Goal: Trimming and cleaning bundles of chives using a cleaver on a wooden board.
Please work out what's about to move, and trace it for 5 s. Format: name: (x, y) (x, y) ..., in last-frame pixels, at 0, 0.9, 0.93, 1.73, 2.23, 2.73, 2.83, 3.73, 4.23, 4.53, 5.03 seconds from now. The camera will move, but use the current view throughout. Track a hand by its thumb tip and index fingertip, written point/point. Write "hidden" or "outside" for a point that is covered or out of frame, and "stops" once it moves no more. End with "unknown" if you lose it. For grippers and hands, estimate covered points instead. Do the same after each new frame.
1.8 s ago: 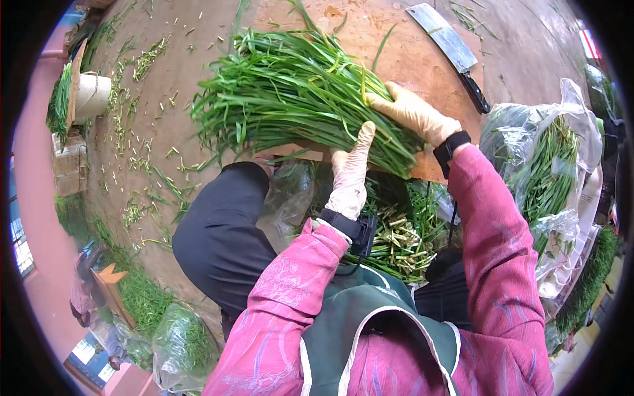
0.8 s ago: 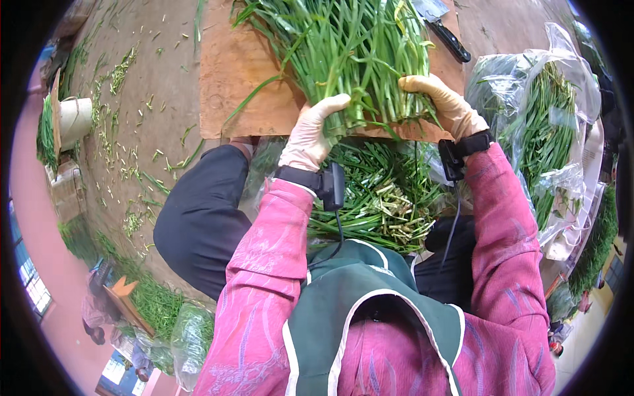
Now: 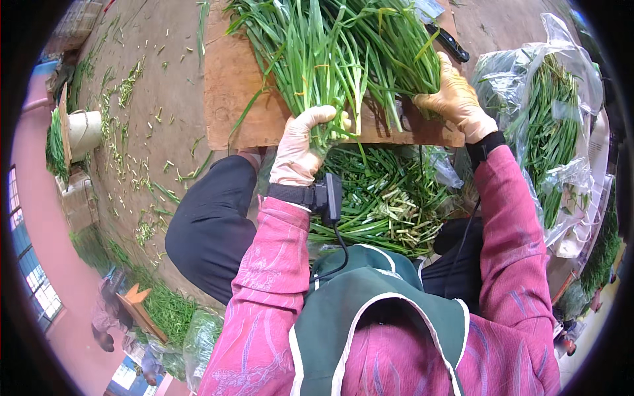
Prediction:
bunch of green chives: (309, 64) (167, 136) (155, 138) (354, 162) (361, 136) (452, 218) (465, 216) (491, 228) (451, 194) (455, 198) (459, 200)
bunch of green chives: (394, 51) (383, 6) (381, 3) (559, 132) stops
left hand: (324, 111)/(333, 106) (167, 285)/(205, 232) (157, 300)/(193, 244) (140, 231)/(155, 155) (192, 337)/(194, 227) (348, 355)/(371, 280) (351, 337)/(379, 270) (375, 285)/(397, 185) (398, 152)/(413, 128) (393, 153)/(424, 142) (460, 225)/(443, 130)
right hand: (421, 94)/(433, 58) (385, 82)/(370, 57) (386, 82)/(370, 57) (347, 258)/(344, 240) (332, 290)/(305, 248) (511, 169)/(443, 119) (524, 155)/(471, 116) (566, 146)/(544, 131) (463, 147)/(450, 127) (472, 153)/(451, 118) (443, 180)/(433, 146)

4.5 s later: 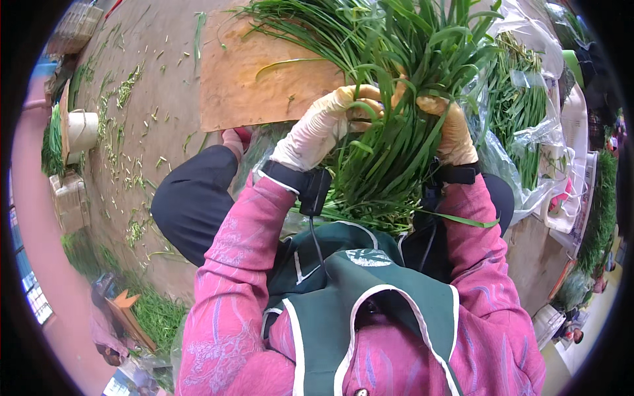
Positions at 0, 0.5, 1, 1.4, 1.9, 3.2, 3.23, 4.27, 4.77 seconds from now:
bunch of green chives: (401, 119) (396, 101) (412, 129) (386, 168) (350, 180) (364, 156) (363, 170) (335, 217) (342, 267)
left hand: (345, 92)/(376, 92) (416, 150)/(390, 81) (426, 177)/(432, 129) (416, 199)/(425, 133) (353, 181)/(359, 123) (264, 142)/(269, 114) (266, 143)/(272, 115) (384, 233)/(374, 140) unknown
right hand: (420, 99)/(402, 79) (387, 104)/(378, 85) (401, 170)/(401, 102) (382, 151)/(380, 107) (292, 185)/(286, 134) (362, 172)/(356, 137) (372, 175)/(365, 138) (302, 175)/(311, 132) (359, 100)/(338, 51)

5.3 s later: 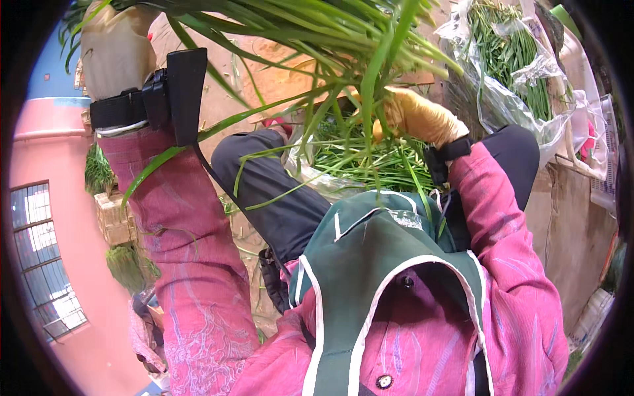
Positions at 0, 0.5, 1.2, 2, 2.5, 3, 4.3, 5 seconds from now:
bunch of green chives: (287, 25) (218, 27) outside outside (313, 5) (332, 17) (300, 20) (282, 13)
left hand: (133, 18)/outside (83, 64)/(77, 52) (126, 12)/outside (140, 14)/outside outside outside outside outside
right hand: (389, 100)/(361, 95) (407, 175)/(407, 162) (359, 91)/(357, 101) (392, 48)/(365, 47) (372, 60)/(358, 50) (393, 55)/(373, 53) (361, 94)/(358, 106) (365, 52)/(356, 65)

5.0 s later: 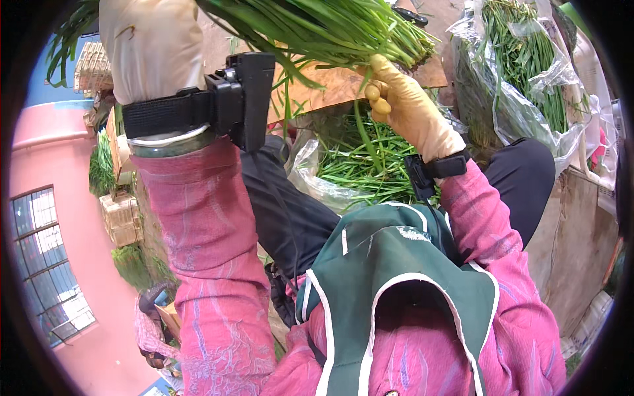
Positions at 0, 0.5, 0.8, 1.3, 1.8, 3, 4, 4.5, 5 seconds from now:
bunch of green chives: (277, 22) (283, 24) (284, 30) (283, 32) (211, 40) (201, 20) (231, 60) (242, 61) (194, 74)
left hand: outside (166, 1)/outside (183, 16)/(146, 2) (130, 35)/(149, 1) (110, 30)/(92, 14) unknown
right hand: (377, 59)/(366, 73) (400, 132)/(400, 132) (363, 100)/(348, 80) (395, 109)/(388, 101) (362, 150)/(357, 125) (375, 93)/(361, 90) (387, 81)/(373, 78) (436, 67)/(423, 68) (385, 142)/(373, 122)

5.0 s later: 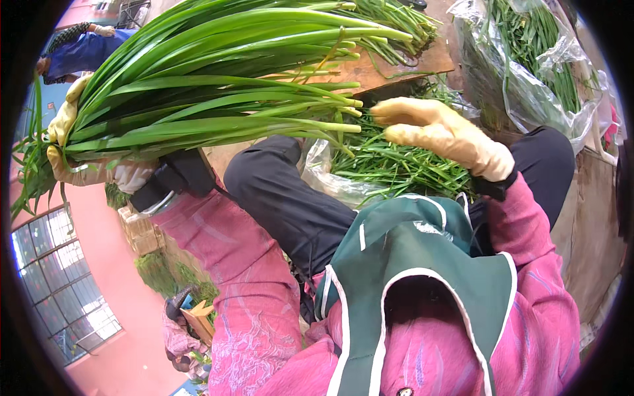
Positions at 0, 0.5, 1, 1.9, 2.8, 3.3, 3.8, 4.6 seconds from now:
bunch of green chives: (193, 84) (209, 80) (205, 84) (239, 81) (249, 69) (242, 71) (215, 85) (234, 73)
left hand: (59, 154)/(65, 104) (61, 164)/(54, 137) (68, 166)/(55, 128) (78, 104)/(83, 96) (101, 79)/(109, 60) (90, 92)/(97, 74) (85, 127)/(90, 113) (93, 109)/(104, 103)
right hand: (394, 136)/(380, 115) (382, 124)/(351, 103) (414, 146)/(408, 136) (414, 93)/(413, 97) (383, 110)/(376, 99) (402, 133)/(396, 121) (409, 146)/(405, 142) (356, 250)/(381, 249)

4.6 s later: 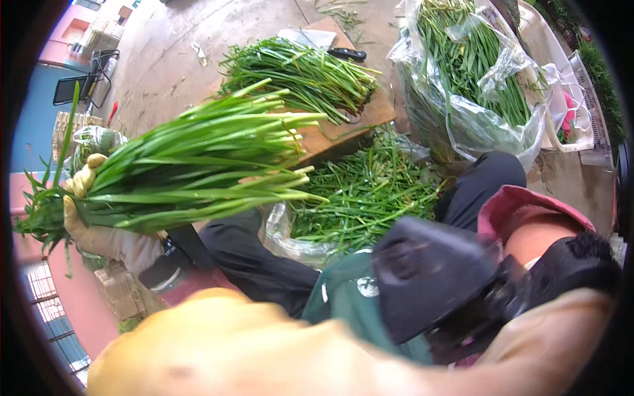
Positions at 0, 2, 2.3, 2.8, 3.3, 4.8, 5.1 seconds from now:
bunch of green chives: (183, 163) hidden (204, 156) (256, 125) (197, 122) (174, 106) (183, 107)
right hand: (287, 329)/(301, 330) (419, 31)/(396, 17) (379, 65)/(363, 65) (247, 147)/(232, 101) (202, 143)/(183, 115) (172, 123)/(168, 81) (179, 98)/(182, 57)

